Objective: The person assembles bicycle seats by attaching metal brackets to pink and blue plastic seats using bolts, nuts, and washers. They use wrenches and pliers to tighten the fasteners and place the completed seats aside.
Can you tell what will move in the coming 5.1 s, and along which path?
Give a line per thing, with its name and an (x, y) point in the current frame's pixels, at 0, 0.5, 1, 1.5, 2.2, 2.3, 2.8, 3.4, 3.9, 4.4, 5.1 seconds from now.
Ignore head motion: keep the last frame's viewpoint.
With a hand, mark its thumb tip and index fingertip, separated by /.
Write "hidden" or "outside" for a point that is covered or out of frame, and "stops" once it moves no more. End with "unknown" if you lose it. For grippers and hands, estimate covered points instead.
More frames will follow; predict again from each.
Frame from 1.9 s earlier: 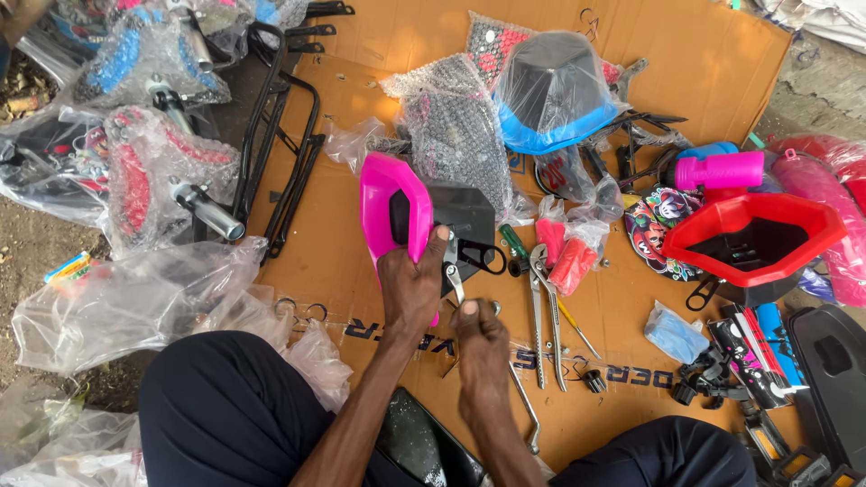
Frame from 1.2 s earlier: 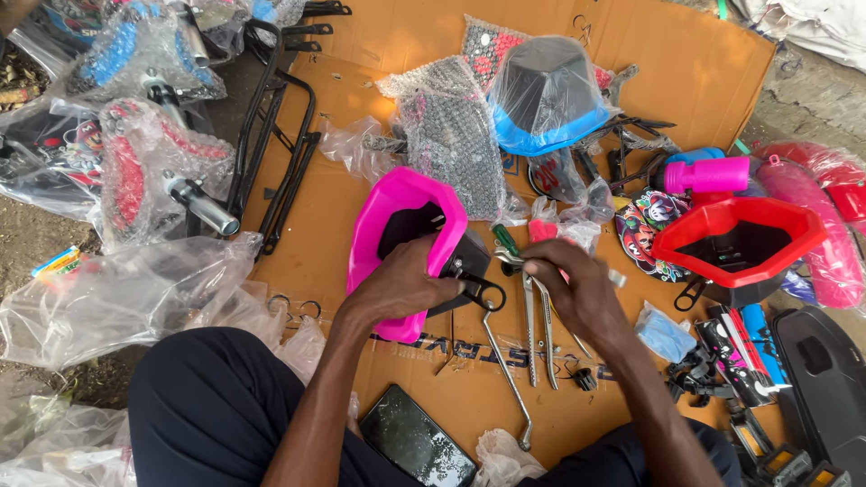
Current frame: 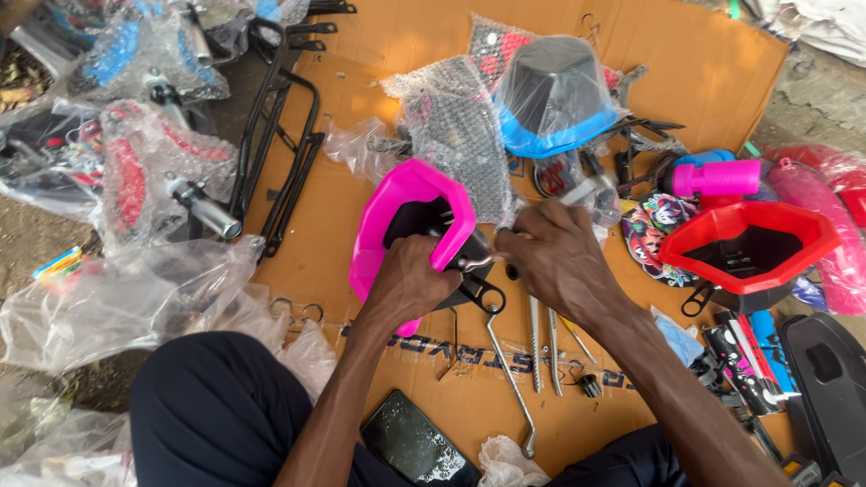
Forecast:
pink and black plastic basket: (419, 241) (416, 239) (417, 242) (414, 237) (414, 235) (415, 234) (416, 228) (416, 230) (415, 228) (420, 223) (423, 221)
silver ring wrench: (555, 210) (494, 262) (493, 256) (531, 176) (542, 216) (529, 184) (523, 231) (540, 232) (532, 223) (488, 269) (547, 182)
left hand: (449, 277)/(435, 279) (455, 273)/(443, 273) (457, 273)/(441, 273) (452, 270)/(446, 262) (452, 274)/(447, 261) (451, 273)/(438, 268) (456, 256)/(444, 264) (463, 276)/(459, 250) (462, 267)/(450, 264) (461, 262)/(454, 252) (473, 268)/(468, 243)
right hand: (512, 261)/(501, 251) (483, 265)/(485, 262) (483, 253)/(487, 254) (495, 249)/(488, 240) (494, 255)/(493, 245) (492, 251)/(484, 237) (488, 242)/(495, 247) (491, 263)/(499, 253) (489, 246)/(495, 249) (483, 270)/(480, 274) (489, 247)/(493, 229)

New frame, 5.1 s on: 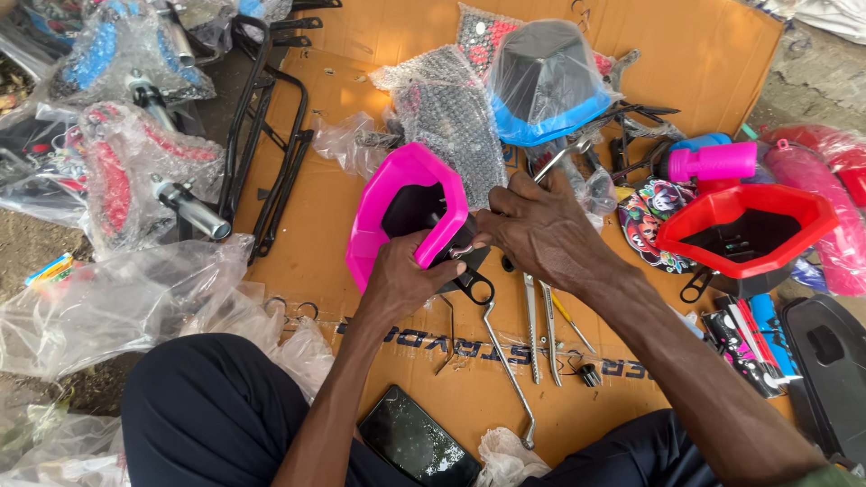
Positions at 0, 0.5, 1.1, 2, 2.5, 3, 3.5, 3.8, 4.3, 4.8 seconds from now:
pink and black plastic basket: (411, 221) (408, 219) (422, 227) (413, 205) (398, 176) (558, 203) (771, 221) (763, 213) (769, 224) (769, 224)
silver ring wrench: (534, 179) (534, 194) (546, 273) (461, 276) (491, 312) (538, 308) (576, 305) stops
blue and black plastic basket: (547, 84) (547, 84) (547, 84) (547, 84) (547, 84) (547, 84) (547, 84) (547, 84) (563, 95) (506, 92)
large clear plastic wrapper: (547, 72) (547, 72) (547, 72) (547, 72) (547, 72) (547, 72) (547, 72) (547, 72) (562, 85) (495, 85)
left hand: (463, 267)/(458, 242) (459, 260)/(446, 260) (459, 240)/(421, 279) (442, 227)/(423, 255) (426, 217)/(417, 228) (543, 324)/(532, 232) (488, 284)/(496, 249) (480, 282)/(486, 252) (476, 281)/(477, 255) (412, 226)/(429, 209)
right hand: (478, 246)/(482, 228) (483, 237)/(484, 234) (551, 256)/(540, 254) (464, 278)/(468, 293) (489, 307)/(496, 282) (583, 287)/(568, 284) (718, 246)/(701, 252) (702, 246)/(735, 260) (591, 157)/(580, 176) (547, 190)/(559, 163)

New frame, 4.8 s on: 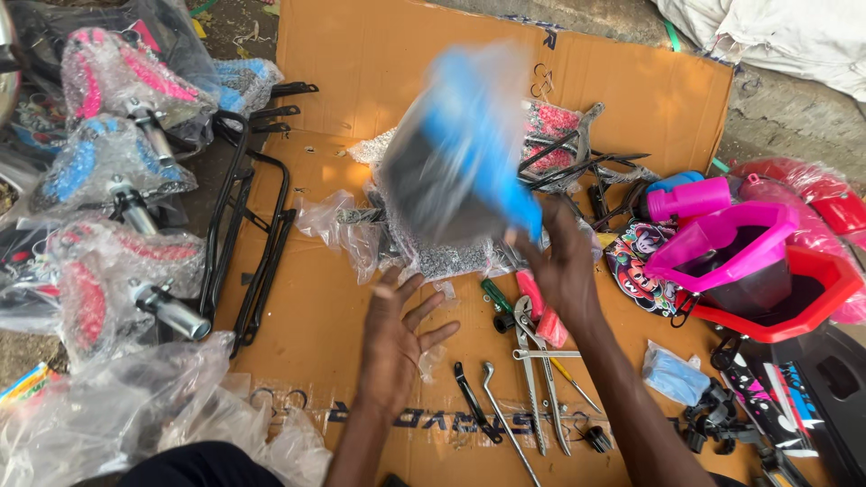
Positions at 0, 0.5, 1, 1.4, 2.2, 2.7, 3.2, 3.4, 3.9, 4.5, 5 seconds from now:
blue and black plastic basket: (463, 152) (458, 252) (540, 235) (524, 262) (524, 262) (524, 262) (524, 262) (526, 250) (393, 283) (387, 293) (375, 286)
large clear plastic wrapper: (453, 142) (380, 274) (348, 267) (437, 367) outside (298, 461) (266, 430) stops
left hand: (382, 295)/(399, 271) (310, 308)/(329, 295) (272, 306)/(295, 264) (403, 313)/(398, 324) (315, 280)/(315, 266) (345, 290)/(350, 282) (359, 297)/(366, 292) (387, 304)/(388, 299) (420, 311)/(399, 306) (413, 303)/(367, 269) (393, 302)/(372, 288)
right hand: (516, 240)/(524, 214) (496, 307)/(494, 296) (566, 252)/(562, 254) (419, 346)/(416, 337) (293, 453)/(301, 421) outside/(265, 456) (502, 288)/(599, 249) (516, 256)/(592, 196) (501, 293)/(477, 311) (510, 315)/(506, 299) (499, 314)/(497, 298)

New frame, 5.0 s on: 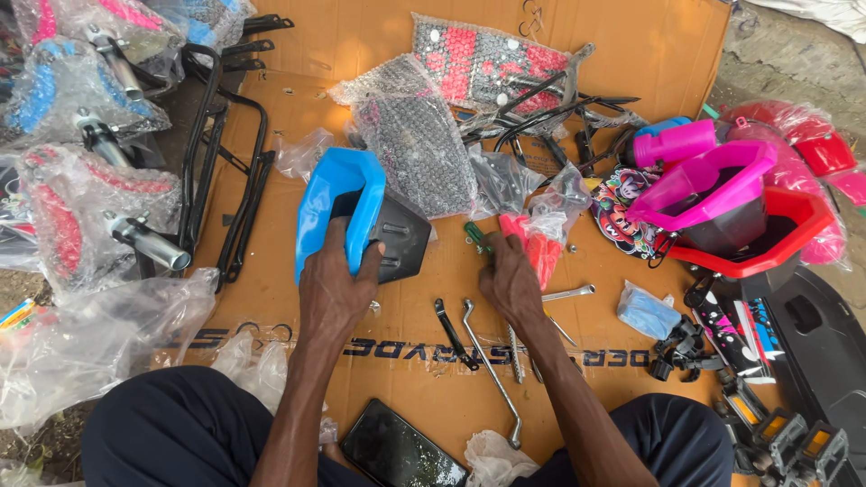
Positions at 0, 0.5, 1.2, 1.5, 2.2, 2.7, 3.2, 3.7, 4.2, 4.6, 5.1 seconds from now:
flat black metal strip: (455, 335) (455, 335) (441, 344) (740, 309) hidden hidden hidden hidden hidden hidden hidden
clear bag of black parts: (514, 181) (514, 181) (514, 181) (514, 181) (514, 181) (508, 173) (531, 186) (541, 196) stops
small clear hardware bag: hidden hidden hidden hidden hidden hidden hidden (487, 212) (506, 267) (452, 305) (445, 301)
small clear plastic packet: hidden hidden hidden hidden hidden hidden hidden hidden hidden (500, 186) (753, 373)
left hand: (379, 246)/(360, 233) (385, 244)/(369, 243) (390, 239)/(375, 234) (389, 238)/(373, 235) (392, 230)/(352, 204) (394, 239)/(378, 225) (397, 236)/(377, 215) (395, 239)/(372, 214) (475, 285)/(451, 211) (446, 300)/(441, 294) (432, 293)/(424, 297)
right hand: (485, 266)/(484, 250) (486, 258)/(480, 241) (451, 325)/(454, 313) (756, 319)/(767, 321) (773, 451)/(777, 450) (501, 212)/(514, 178) (526, 203)/(528, 181) (492, 213)/(490, 207) (517, 253)/(514, 254) (496, 218)/(494, 213) (737, 377)/(755, 380)

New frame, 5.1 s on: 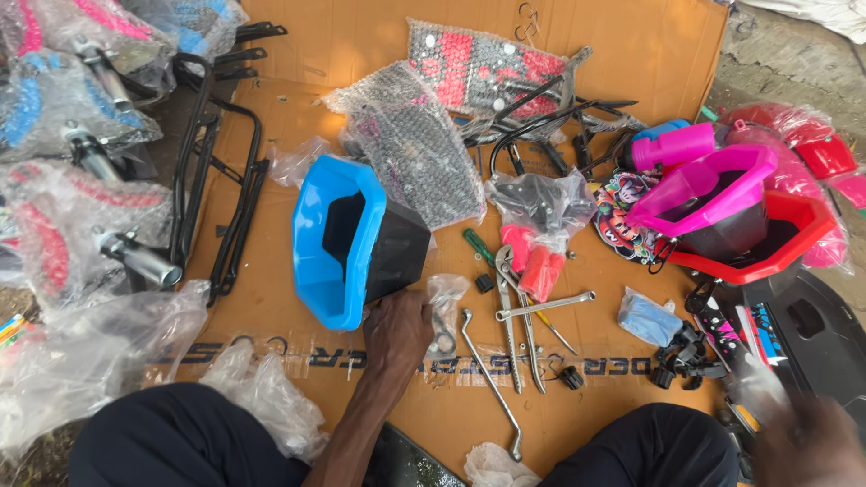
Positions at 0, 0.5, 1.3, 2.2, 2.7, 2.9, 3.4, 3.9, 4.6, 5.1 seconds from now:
blue and black plastic basket: (357, 242) (357, 242) (357, 242) (357, 242) (357, 242) (357, 242) (337, 235) (328, 235) stops
small clear hardware bag: (445, 315) (455, 320) (464, 299) (461, 317) (484, 275) (506, 275) hidden hidden hidden hidden
flat black metal strip: hidden hidden hidden hidden (443, 362) (443, 362) (443, 362) (435, 358) (601, 359) hidden
left hand: (432, 307)/(423, 311) (450, 308)/(449, 314) (467, 318)/(469, 327) (438, 293)/(440, 288) (432, 277)/(434, 261) (378, 256)/(372, 242) (364, 266)/(347, 255) (343, 248)/(327, 239) (344, 244)/(327, 274) (325, 229)/(327, 246)
right hand: (744, 393)/(763, 395) (601, 361)/(600, 345) (478, 301)/(475, 294) (497, 321)/(499, 285) (517, 293)/(520, 284) (504, 317)/(499, 294) (316, 464)/(313, 450) (459, 314)/(456, 307) (653, 406)/(657, 379) (764, 483)/(789, 440)

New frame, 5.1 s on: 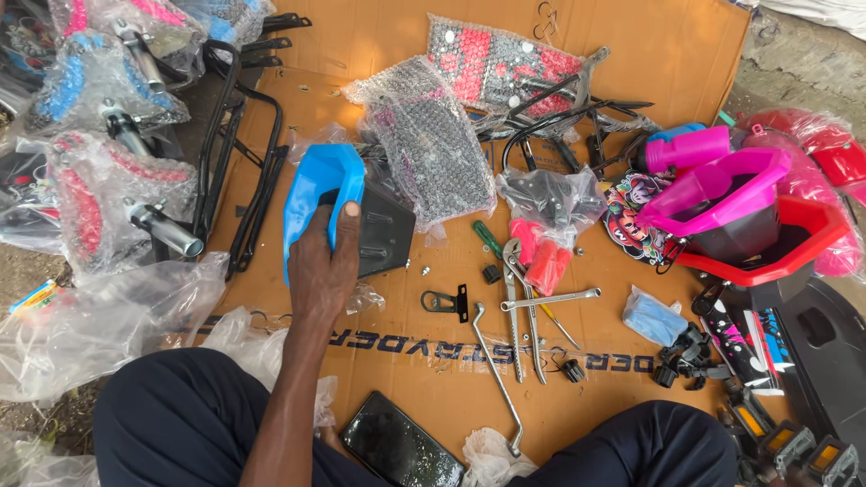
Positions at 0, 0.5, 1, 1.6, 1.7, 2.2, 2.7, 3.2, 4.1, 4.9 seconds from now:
blue and black plastic basket: (348, 216) (353, 211) (351, 234) stops
small silver bolt: (425, 271) (433, 271) (484, 299) (480, 307) (476, 305) (467, 299) (462, 298) hidden hidden hidden
small silver bolt: (409, 262) hidden hidden hidden hidden hidden hidden hidden (459, 286) (457, 282)
left hand: (351, 205)/(350, 224) (356, 205)/(337, 195) (482, 296)/(486, 285) (468, 291)/(459, 305) (464, 290)/(458, 307) (456, 288)/(448, 309) (456, 288)/(445, 307) (418, 291)/(420, 283) (457, 284)/(457, 277) (451, 274)/(442, 294)
right hand: (766, 468)/(793, 427) (429, 279)/(432, 265) (495, 303)/(494, 292) (484, 306)/(484, 298) (475, 305)/(474, 306) (472, 306)/(461, 299) (461, 309)/(457, 303) (462, 304)/(458, 294) (466, 287)/(468, 282) (462, 290)/(458, 288)

